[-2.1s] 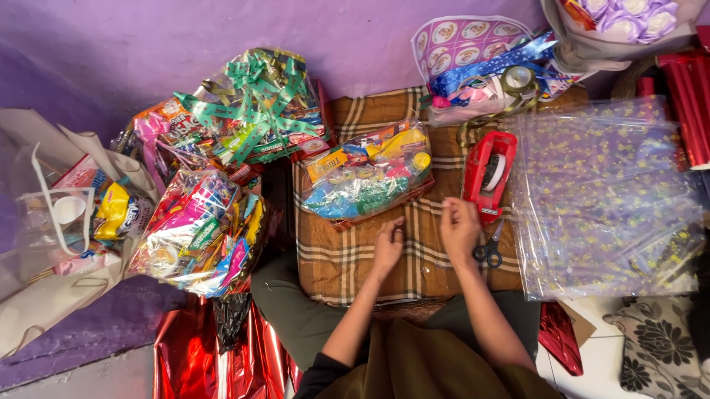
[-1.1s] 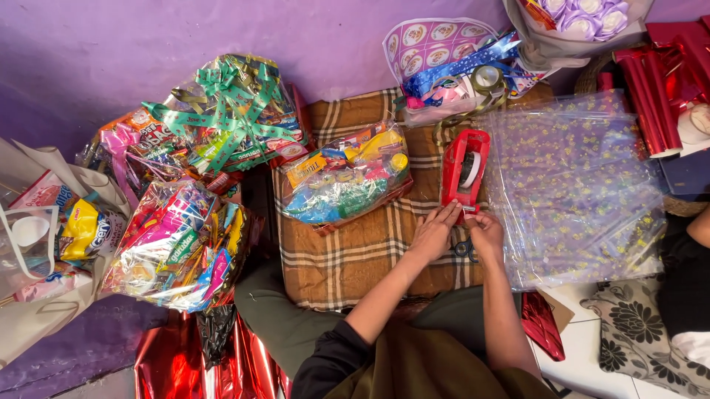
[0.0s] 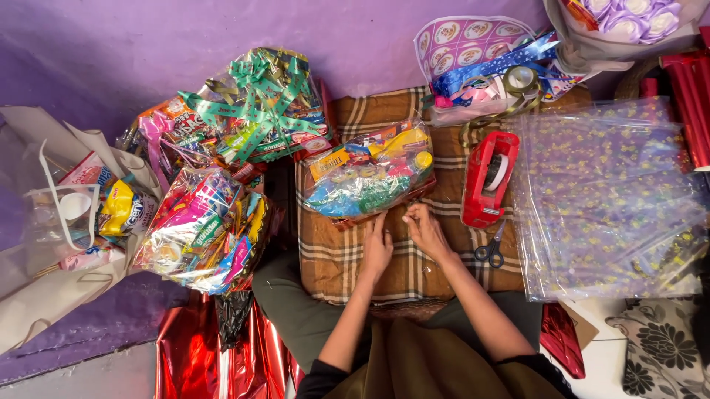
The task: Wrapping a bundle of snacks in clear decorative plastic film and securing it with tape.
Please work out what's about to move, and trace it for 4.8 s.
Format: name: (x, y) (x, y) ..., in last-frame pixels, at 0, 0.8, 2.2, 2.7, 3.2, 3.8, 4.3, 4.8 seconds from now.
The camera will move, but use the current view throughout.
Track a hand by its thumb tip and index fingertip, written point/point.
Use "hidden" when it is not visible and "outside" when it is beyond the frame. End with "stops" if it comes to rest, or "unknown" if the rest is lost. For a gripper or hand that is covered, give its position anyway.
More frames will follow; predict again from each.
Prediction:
left hand: (386, 235)/(388, 211) (383, 236)/(384, 211) (464, 244)/(479, 216) (464, 245)/(479, 217) (400, 242)/(399, 216) (378, 244)/(375, 223) (376, 245)/(373, 224) (429, 236)/(436, 215)
right hand: (405, 218)/(410, 209) (398, 208)/(411, 208) (489, 219)/(493, 218) (487, 225)/(492, 224) (425, 214)/(433, 195) (403, 196)/(411, 195) (395, 201)/(395, 208) (472, 212)/(476, 204)

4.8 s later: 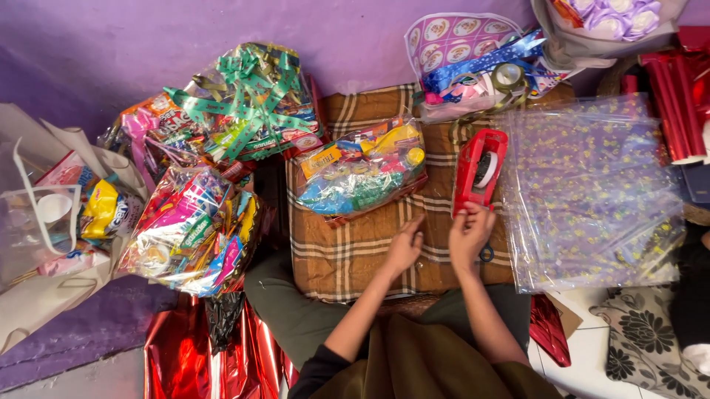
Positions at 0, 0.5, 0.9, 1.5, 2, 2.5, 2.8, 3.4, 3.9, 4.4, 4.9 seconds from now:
left hand: (422, 236)/(428, 215) (462, 242)/(471, 214) (409, 216)/(399, 199) (456, 230)/(472, 198) (452, 235)/(468, 209) (353, 224)/(321, 223) (350, 219)/(326, 217) (353, 217)/(325, 216) (350, 222)/(325, 217) (428, 239)/(426, 214) (463, 241)/(473, 213)
right hand: (464, 212)/(467, 204) (483, 206)/(486, 206) (482, 217)/(482, 221) (480, 216)/(483, 217) (481, 222)/(483, 223) (380, 236)/(382, 216) (357, 227)/(364, 223) (356, 215)/(368, 215) (355, 219)/(366, 218) (464, 205)/(476, 195) (481, 202)/(485, 205)

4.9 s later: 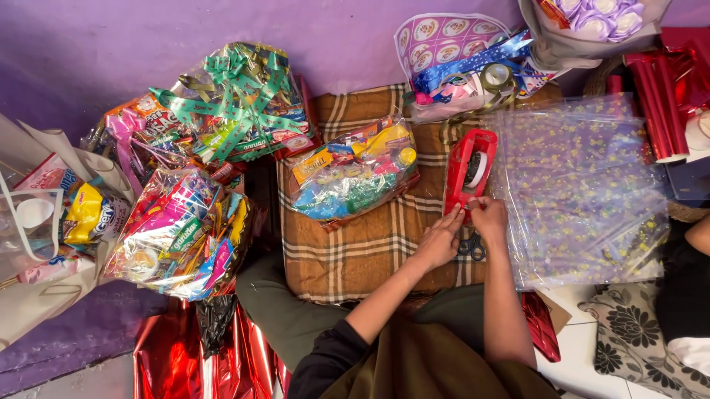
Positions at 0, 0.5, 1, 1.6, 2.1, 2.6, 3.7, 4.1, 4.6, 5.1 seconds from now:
left hand: (454, 241)/(464, 213) (451, 244)/(462, 214) (452, 243)/(462, 215) (399, 225)/(397, 221) (353, 231)/(355, 229) (329, 237)/(317, 218) (337, 220)/(310, 213) (338, 219)/(307, 212) (400, 245)/(392, 227) (460, 236)/(470, 210)
right hand: (471, 202)/(475, 204) (471, 215)/(476, 213) (470, 222)/(476, 219) (405, 234)/(401, 210) (357, 234)/(356, 229) (350, 225)/(349, 224) (340, 215)/(345, 215) (351, 215)/(356, 218) (471, 198)/(480, 193) (483, 198)/(479, 198)

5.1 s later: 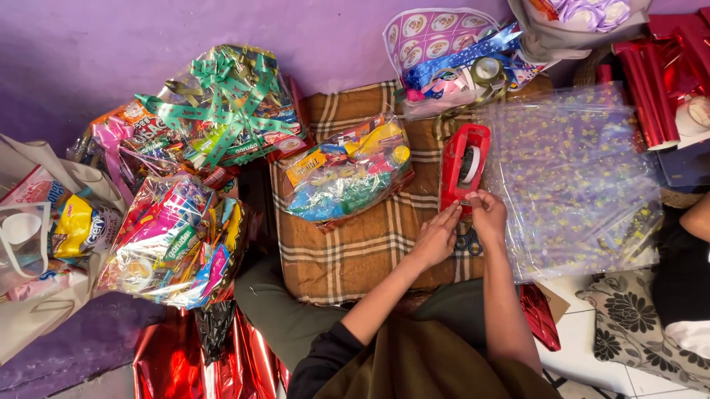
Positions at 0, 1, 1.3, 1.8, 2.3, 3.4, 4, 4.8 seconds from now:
left hand: (452, 235)/(460, 209) (433, 230)/(425, 212) (400, 235)/(398, 232) (346, 233)/(346, 233) (319, 226)/(317, 227) (318, 218)/(292, 220) (326, 222)/(316, 217) (450, 238)/(453, 208)
right hand: (473, 196)/(469, 196) (446, 227)/(445, 226) (401, 238)/(397, 237) (353, 235)/(352, 230) (326, 221)/(326, 213) (342, 215)/(341, 213) (380, 209)/(386, 191) (464, 202)/(466, 201)

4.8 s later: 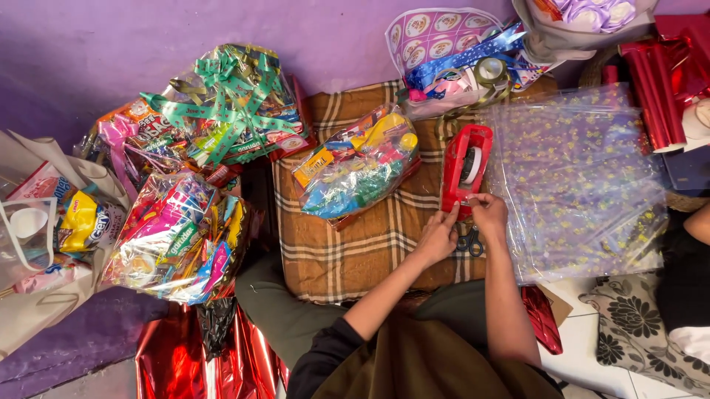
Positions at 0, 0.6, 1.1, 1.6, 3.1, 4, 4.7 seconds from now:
left hand: (455, 234)/(458, 205) (456, 232)/(464, 203) (451, 231)/(460, 203) (416, 228)/(411, 215) (345, 230)/(340, 217) (348, 231)/(338, 215) (338, 237)/(325, 216)
right hand: (469, 198)/(471, 197) (468, 212)/(471, 211) (469, 208)/(473, 209) (419, 230)/(416, 228) (350, 218)/(358, 214) (350, 218)/(343, 214) (343, 222)/(334, 217)

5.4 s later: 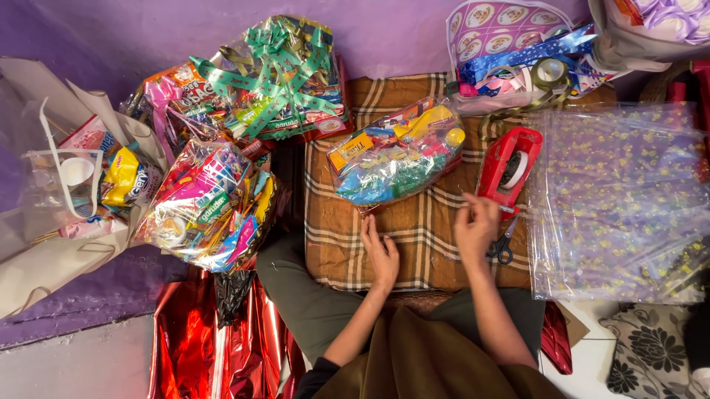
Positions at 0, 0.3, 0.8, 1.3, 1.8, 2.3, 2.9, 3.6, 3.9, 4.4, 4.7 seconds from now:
left hand: (387, 239)/(373, 215) (444, 242)/(450, 217) (488, 236)/(500, 207) (484, 237)/(499, 208) (470, 228)/(476, 209) (358, 218)/(354, 213) (362, 215)/(358, 209) (364, 205)/(354, 205) (367, 206)/(353, 204) (373, 207)/(342, 200) (391, 217)/(351, 204)
right hand: (466, 205)/(463, 197) (504, 207)/(513, 207) (506, 209)/(510, 208) (501, 221)/(506, 217) (485, 229)/(483, 228) (387, 219)/(387, 209) (364, 207)/(371, 207) (368, 211)/(373, 210) (370, 206)/(378, 208) (409, 198)/(416, 190) (443, 169)/(460, 153)

